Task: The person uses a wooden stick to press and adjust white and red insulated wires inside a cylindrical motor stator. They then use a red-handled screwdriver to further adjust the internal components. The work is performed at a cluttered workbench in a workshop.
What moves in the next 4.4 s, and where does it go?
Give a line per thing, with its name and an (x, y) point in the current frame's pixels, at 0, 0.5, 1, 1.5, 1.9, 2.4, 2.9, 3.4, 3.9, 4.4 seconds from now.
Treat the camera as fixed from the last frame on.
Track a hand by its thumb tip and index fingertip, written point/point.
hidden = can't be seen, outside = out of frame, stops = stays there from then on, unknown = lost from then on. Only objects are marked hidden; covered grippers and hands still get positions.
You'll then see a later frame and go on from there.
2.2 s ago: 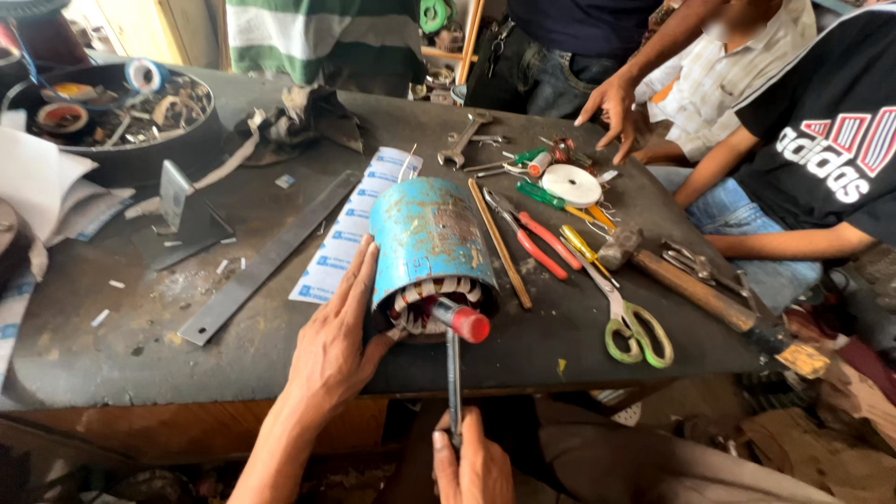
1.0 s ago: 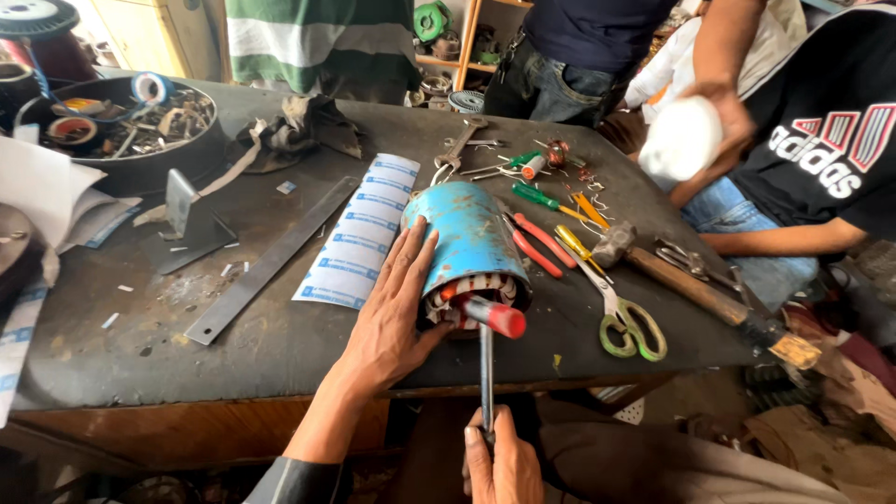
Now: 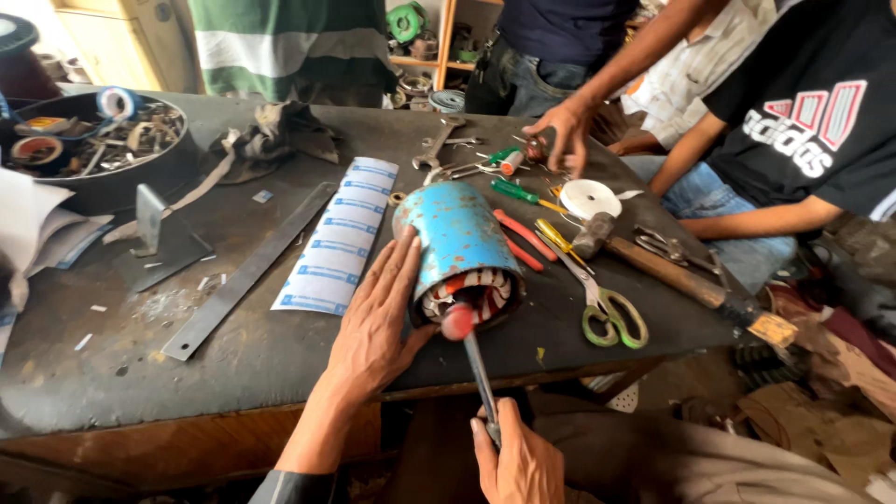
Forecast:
blue cylindrical motor stator: (456, 252) (470, 247) (492, 250) (493, 247) (494, 250) (492, 250) (507, 252) (532, 256) (538, 252) (541, 254)
red-headed mallet with metal handle: (480, 381) (498, 379) (528, 370) (521, 358) (523, 359) (528, 362) (595, 393) (594, 372) (570, 351) (579, 356)
left hand: (430, 331)/(415, 239) (440, 327)/(436, 232) (467, 308)/(488, 217) (468, 309)/(488, 217) (471, 314)/(489, 218) (466, 313)/(487, 221) (524, 290)/(543, 217) (617, 245)/(594, 238) (603, 263)/(601, 238) (606, 264)/(605, 238)
right hand: (477, 418)/(488, 405) (506, 411)/(519, 397) (520, 399)/(531, 389) (523, 396)/(538, 390) (529, 391)/(543, 387) (538, 393)/(552, 382) (576, 423)/(569, 424) (584, 406)/(566, 408) (565, 385)/(548, 389) (565, 388)/(551, 392)

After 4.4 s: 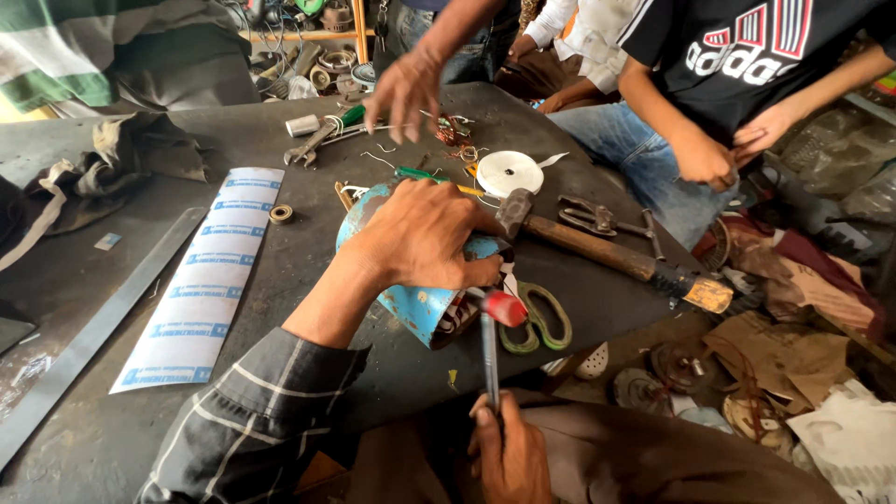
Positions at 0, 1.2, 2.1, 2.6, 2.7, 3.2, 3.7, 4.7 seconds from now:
blue cylindrical motor stator: (420, 269) (417, 269) (413, 274) (402, 277) (384, 278) (237, 333) (211, 350) (231, 332)
red-headed mallet with metal handle: (491, 370) (505, 394) (476, 392) (480, 394) (518, 396) (480, 268) (487, 288) (487, 288)
left hand: (492, 271)/(495, 235) (470, 282)/(492, 240) (469, 284)/(499, 244) (466, 273)/(484, 232) (439, 281)/(457, 226) (191, 372)/(181, 305) (77, 409)/(98, 333) (196, 256)/(192, 230)
right hand: (483, 405)/(474, 408) (510, 430)/(520, 433) (468, 421)/(460, 432) (478, 437)/(468, 434) (503, 429)/(487, 432) (494, 294)/(505, 263) (257, 254)/(252, 240) outside/(272, 379)

